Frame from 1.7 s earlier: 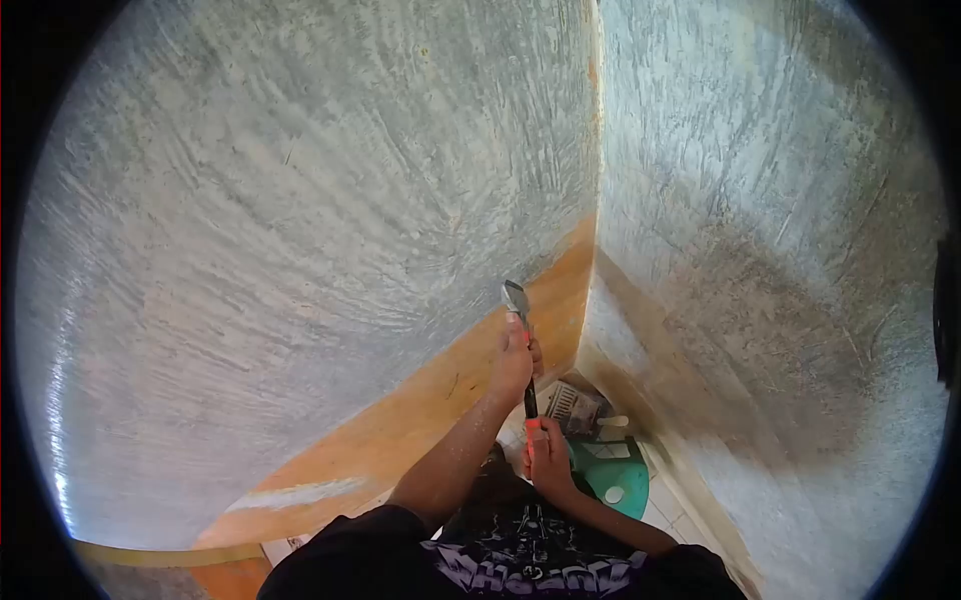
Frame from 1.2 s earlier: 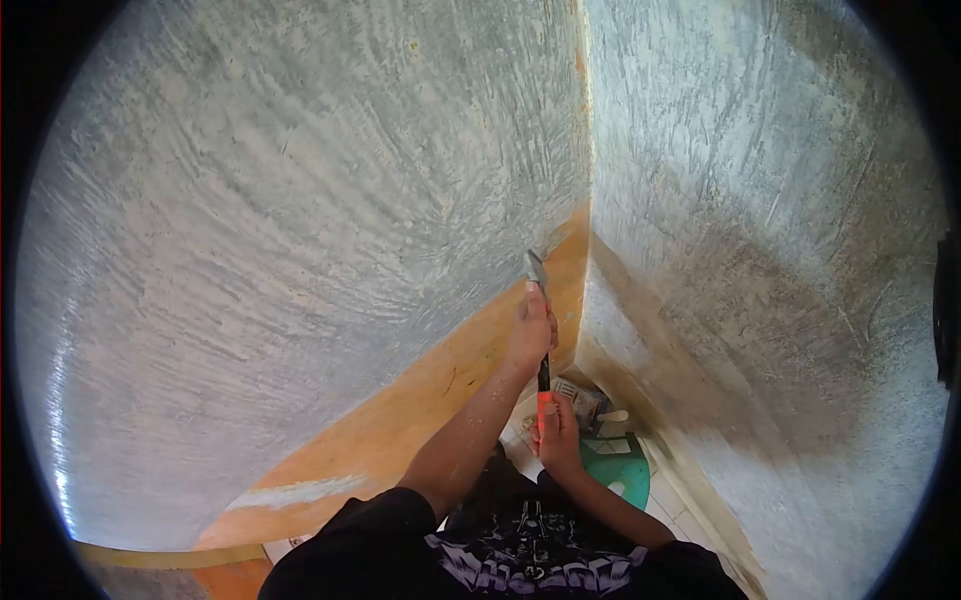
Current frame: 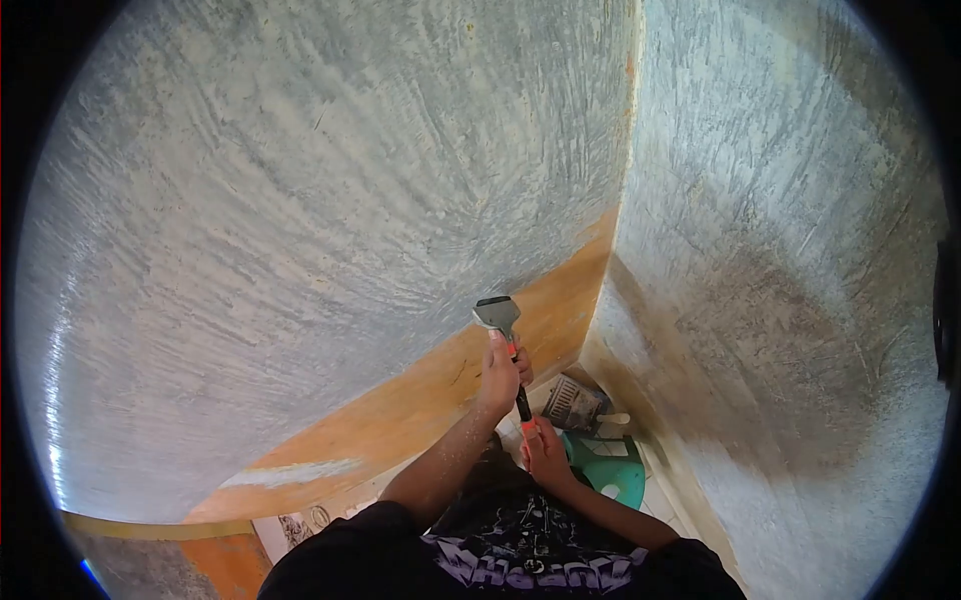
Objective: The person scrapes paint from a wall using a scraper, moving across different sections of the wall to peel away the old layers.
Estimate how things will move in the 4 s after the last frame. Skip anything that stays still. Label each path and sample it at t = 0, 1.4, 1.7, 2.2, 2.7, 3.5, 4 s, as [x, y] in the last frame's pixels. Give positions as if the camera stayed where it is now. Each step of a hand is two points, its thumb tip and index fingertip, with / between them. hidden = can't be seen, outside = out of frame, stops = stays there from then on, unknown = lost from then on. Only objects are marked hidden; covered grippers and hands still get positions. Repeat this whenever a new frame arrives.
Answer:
paint scraper with black and orange handle: [518, 381] [538, 362] [540, 366] [536, 370] [569, 343] [588, 324] [551, 370]
left hand: [491, 329]/[516, 345] [518, 305]/[539, 327] [521, 309]/[541, 330] [516, 311]/[536, 334] [558, 280]/[574, 306] [588, 258]/[595, 282] [528, 329]/[541, 335]
right hand: [528, 431]/[523, 424] [538, 413]/[528, 414] [543, 415]/[533, 414] [540, 419]/[530, 419] [572, 390]/[557, 388] [585, 378]/[570, 372] [577, 407]/[561, 412]

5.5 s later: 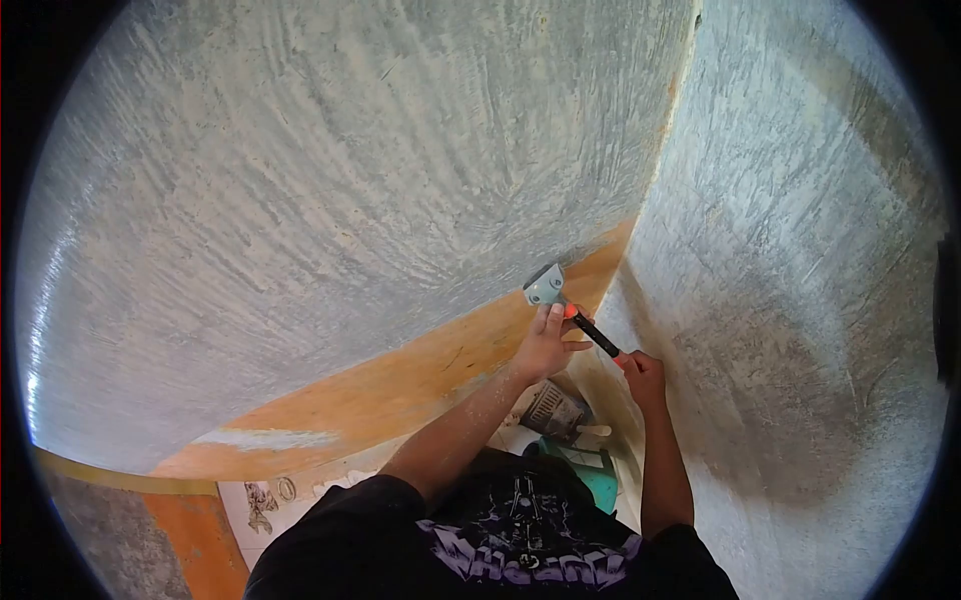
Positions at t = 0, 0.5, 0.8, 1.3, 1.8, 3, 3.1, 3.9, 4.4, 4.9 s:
paint scraper with black and orange handle: [589, 328] [584, 323] [570, 327] [535, 335] [461, 369] [403, 409] [407, 404] [396, 405] [369, 410] [307, 434]
left hand: [559, 304]/[574, 308] [551, 303]/[568, 306] [533, 310]/[551, 311] [491, 328]/[513, 323] [409, 356]/[431, 358] [365, 386]/[377, 393] [368, 382]/[380, 389] [362, 384]/[374, 388] [336, 390]/[350, 388] [273, 415]/[285, 413]
right hand: [624, 356]/[627, 370] [622, 350]/[631, 364] [610, 351]/[621, 361] [586, 356]/[601, 362] [525, 397]/[522, 398] [459, 441]/[466, 445] [463, 434]/[471, 435] [451, 437]/[463, 434] [422, 439]/[431, 433] [350, 464]/[360, 456]

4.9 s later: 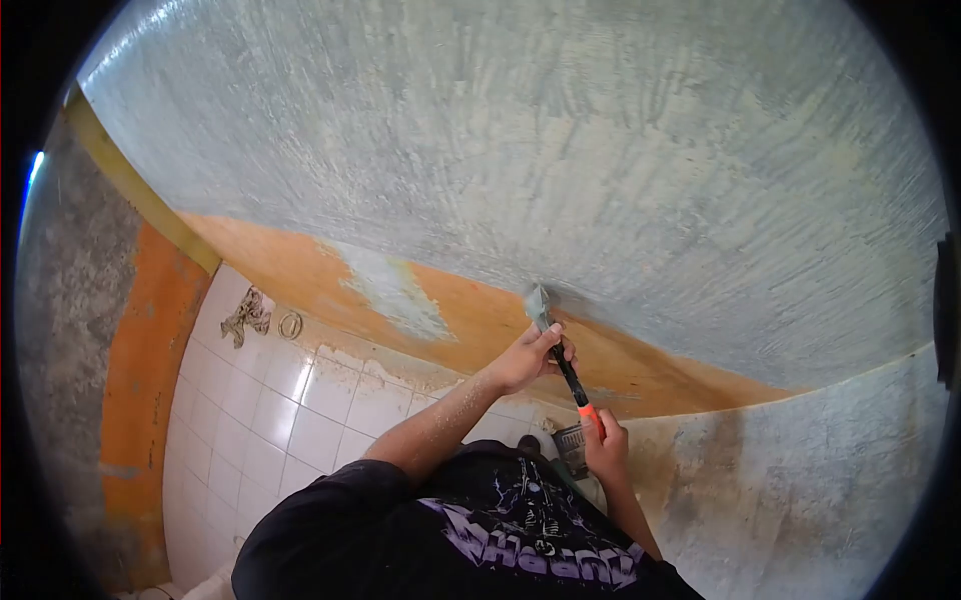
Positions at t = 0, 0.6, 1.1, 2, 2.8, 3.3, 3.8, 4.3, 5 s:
paint scraper with black and orange handle: [565, 364] [461, 334] [361, 321] [236, 275] [231, 250] [252, 259] [251, 257] [245, 258] [242, 258]
left hand: [558, 325]/[564, 331] [434, 280]/[454, 288] [330, 276]/[354, 279] [221, 246]/[233, 247] [222, 229]/[233, 235] [238, 234]/[252, 241] stops
right hand: [585, 419]/[590, 415] [498, 383]/[489, 378] [387, 363]/[385, 369] [247, 303]/[251, 306] [234, 277]/[240, 284] [258, 290]/[266, 298] [257, 290]/[266, 298] [250, 293]/[255, 299] [246, 293]/[251, 303]

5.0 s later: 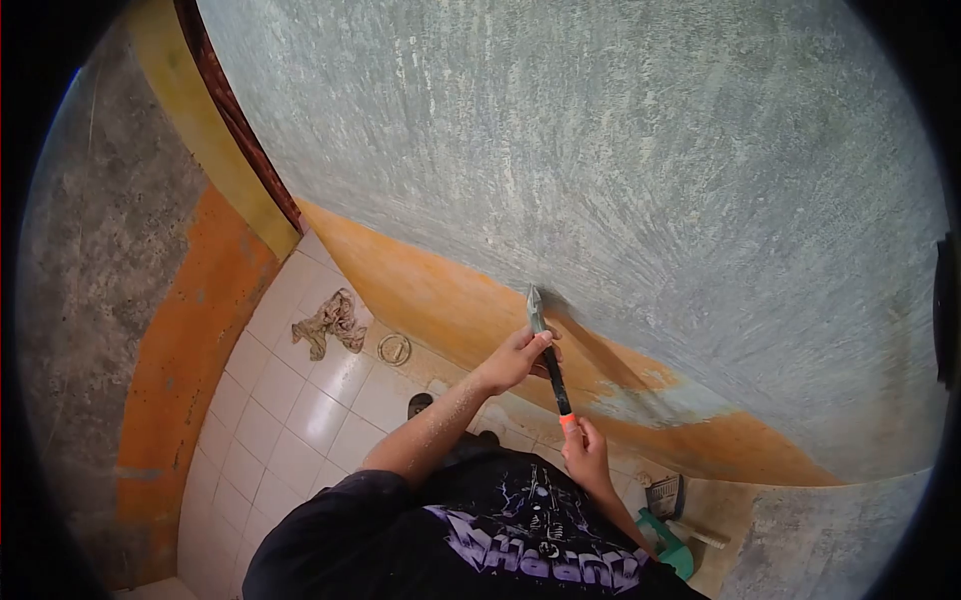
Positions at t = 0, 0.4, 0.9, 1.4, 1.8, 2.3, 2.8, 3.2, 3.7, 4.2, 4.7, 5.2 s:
paint scraper with black and orange handle: [553, 366] [530, 351] [551, 362] [549, 363] [526, 351] [518, 350] [517, 364] [531, 363] [504, 343] [506, 347] [499, 341] [458, 314]
left hand: [548, 333]/[557, 336] [523, 315]/[536, 321] [544, 326]/[553, 334] [544, 332]/[554, 339] [521, 317]/[531, 325] [506, 311]/[517, 322] [510, 317]/[520, 329] [527, 326]/[532, 340] [500, 306]/[508, 321] [502, 314]/[508, 330] [491, 305]/[498, 322] [451, 283]/[462, 297]
right hand: [569, 422]/[564, 430] [556, 410]/[551, 411] [572, 420]/[565, 421] [565, 420]/[561, 422] [545, 410]/[539, 414] [532, 410]/[525, 413] [529, 416]/[523, 413] [543, 421]/[535, 416] [523, 400]/[518, 397] [517, 412]/[512, 408] [515, 400]/[513, 398] [477, 372]/[477, 374]

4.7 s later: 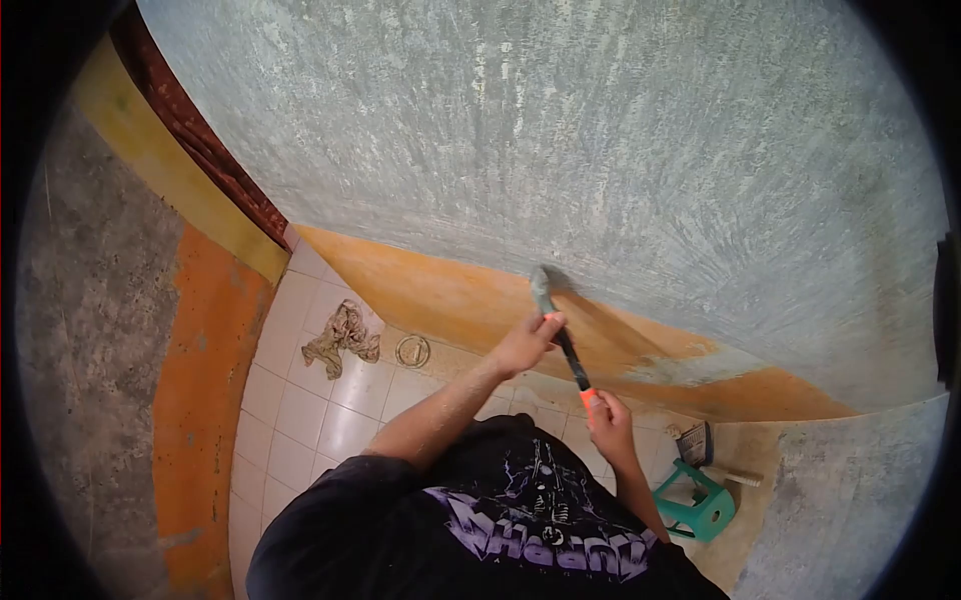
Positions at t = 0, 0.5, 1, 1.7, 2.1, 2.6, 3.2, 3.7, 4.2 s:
paint scraper with black and orange handle: [568, 346] [522, 327] [506, 326] [454, 328] [451, 316] [425, 305] [330, 264] [309, 262] [313, 278]
left hand: [558, 314]/[563, 328] [512, 298]/[521, 308] [493, 292]/[501, 304] [421, 287]/[447, 290] [421, 269]/[443, 277] [395, 264]/[418, 273] [305, 236]/[326, 236] [287, 233]/[305, 237] [296, 251]/[314, 260]
right hand: [592, 399]/[586, 396] [553, 381]/[549, 381] [532, 375]/[530, 377] [485, 378]/[482, 376] [473, 363]/[472, 362] [447, 358]/[448, 356] [350, 300]/[360, 296] [324, 300]/[335, 298] [332, 324]/[335, 329]

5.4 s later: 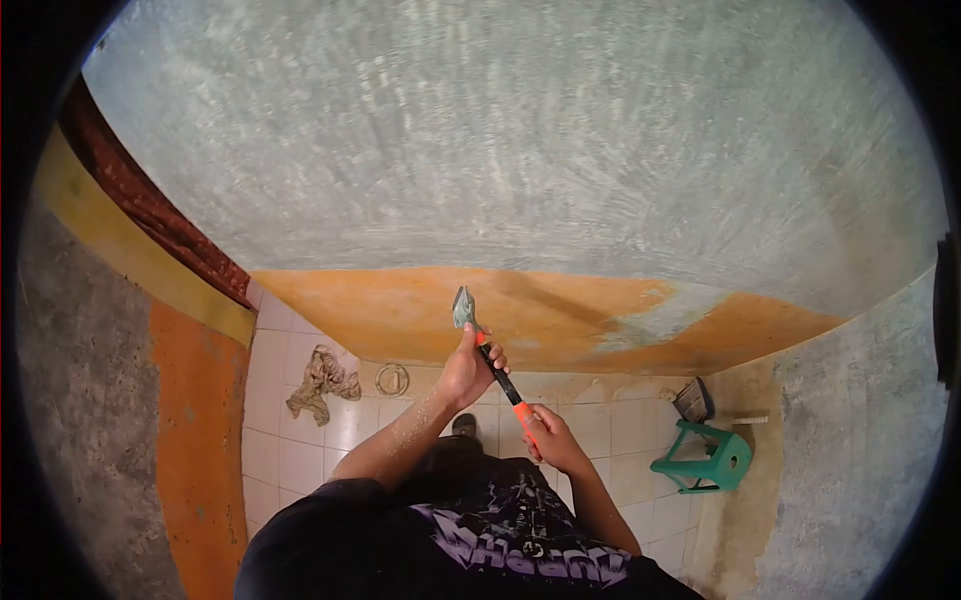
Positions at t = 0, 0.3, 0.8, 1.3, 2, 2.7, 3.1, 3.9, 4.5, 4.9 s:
paint scraper with black and orange handle: [497, 371] [570, 368] [712, 352] [738, 335] [733, 331] [723, 331] [714, 328] [663, 325] [614, 324] [588, 328]
left hand: [467, 322]/[491, 334] [545, 322]/[568, 334] [698, 309]/[712, 316] [725, 301]/[735, 305] [720, 299]/[730, 309] [712, 298]/[721, 307] [698, 296]/[709, 304] [637, 292]/[651, 299] [587, 289]/[605, 299] [557, 286]/[577, 297]
right hand: [527, 416]/[517, 415] [600, 414]/[585, 412] [727, 386]/[715, 382] [752, 365]/[742, 365] [751, 364]/[742, 366] [740, 364]/[731, 367] [732, 360]/[723, 364] [688, 354]/[679, 357] [641, 362]/[634, 363] [615, 362]/[609, 365]

